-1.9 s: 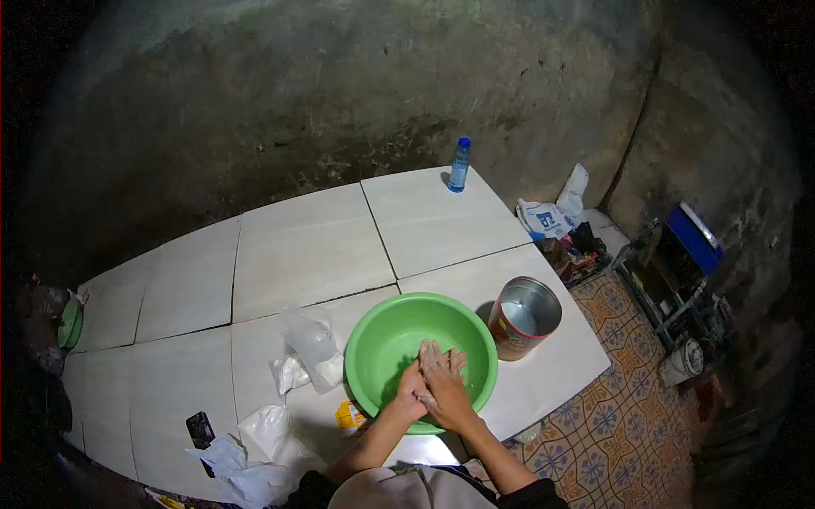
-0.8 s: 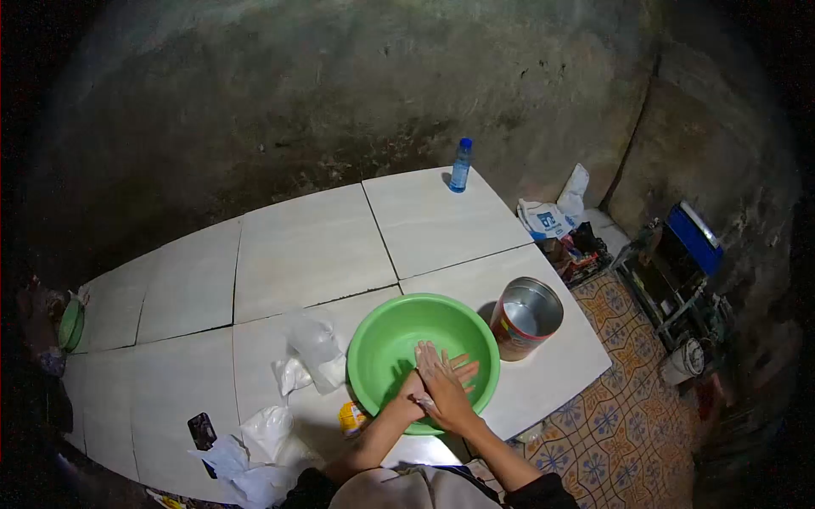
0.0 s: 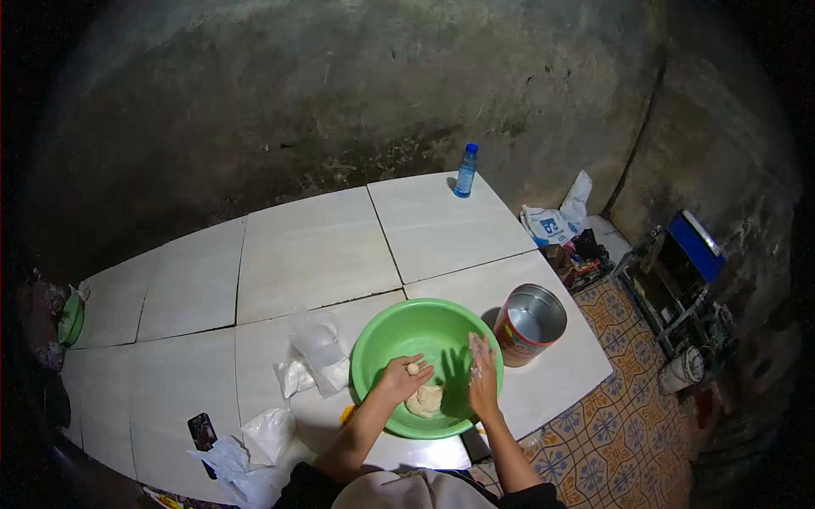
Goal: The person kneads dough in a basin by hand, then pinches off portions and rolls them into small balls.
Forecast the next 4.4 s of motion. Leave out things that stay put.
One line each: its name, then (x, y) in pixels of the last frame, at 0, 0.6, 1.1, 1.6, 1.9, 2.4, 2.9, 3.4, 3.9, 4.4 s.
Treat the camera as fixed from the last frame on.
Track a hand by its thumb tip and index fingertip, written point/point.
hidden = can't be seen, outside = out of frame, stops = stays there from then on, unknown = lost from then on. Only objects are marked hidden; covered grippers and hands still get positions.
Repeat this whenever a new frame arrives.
small dough ball: (413, 369) (433, 362) (439, 356) (437, 350) (436, 346) (434, 344) stops
left hand: (416, 353)/(422, 352) (421, 350)/(435, 350) (429, 352)/(435, 349) (429, 349)/(431, 344) (428, 339)/(428, 339) (414, 334)/(414, 336) (425, 383)/(422, 367) (419, 399)/(425, 390) (429, 385)/(429, 376) (431, 370)/(431, 368)
right hand: (474, 357)/(473, 332) (435, 365)/(437, 352) (441, 358)/(442, 343) (444, 354)/(441, 337) (439, 347)/(437, 335) (435, 339)/(435, 337) (444, 337)/(437, 327) (443, 379)/(440, 363) stops

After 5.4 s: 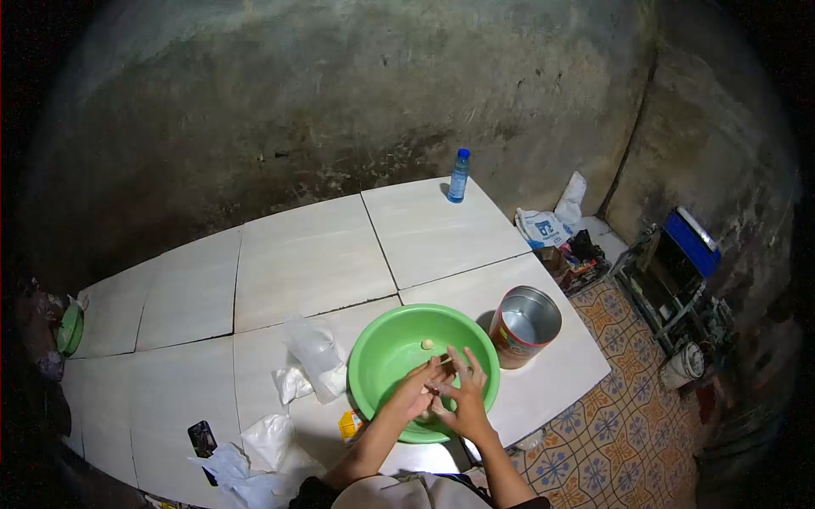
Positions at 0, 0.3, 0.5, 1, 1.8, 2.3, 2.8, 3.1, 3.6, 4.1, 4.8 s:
small dough ball: (427, 389) (421, 385) (428, 399) (432, 394) (437, 388) (417, 371) (416, 375) (415, 378) (414, 383) (432, 392) hidden
left hand: (433, 355)/(445, 349) (420, 353)/(432, 338) (435, 368)/(449, 351) (401, 351)/(440, 349) (433, 369)/(448, 367) (422, 358)/(423, 342) (383, 339)/(421, 332) (389, 341)/(443, 340) (392, 341)/(445, 338) (401, 349)/(445, 348) (392, 349)/(441, 346)
right hand: (439, 397)/(431, 378) (450, 387)/(448, 364) (434, 371)/(445, 339) (397, 380)/(407, 340) (437, 358)/(443, 326) (474, 359)/(462, 357) (412, 415)/(406, 383) (397, 423)/(393, 382) (429, 402)/(432, 367) (413, 397)/(436, 354) (396, 426)/(411, 378)

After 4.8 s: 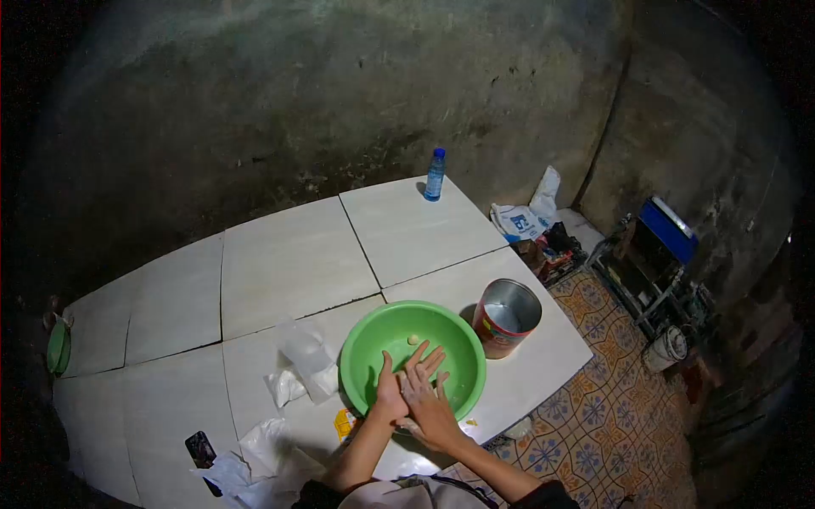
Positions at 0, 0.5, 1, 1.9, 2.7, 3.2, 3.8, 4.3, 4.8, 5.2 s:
left hand: (382, 346)/(429, 340) (382, 344)/(428, 342) (396, 342)/(443, 349) (399, 342)/(441, 346) (397, 357)/(436, 362) (414, 363)/(434, 362) (412, 374)/(418, 369) (404, 370)/(414, 370) (404, 372)/(422, 369) (407, 382)/(417, 375)
right hand: (393, 419)/(403, 372) (392, 396)/(405, 349) (381, 387)/(399, 343) (379, 401)/(397, 355) (396, 383)/(410, 345) (413, 364)/(417, 330) (435, 383)/(431, 379) (440, 385)/(441, 378) (420, 390)/(423, 374) (420, 390)/(427, 383)

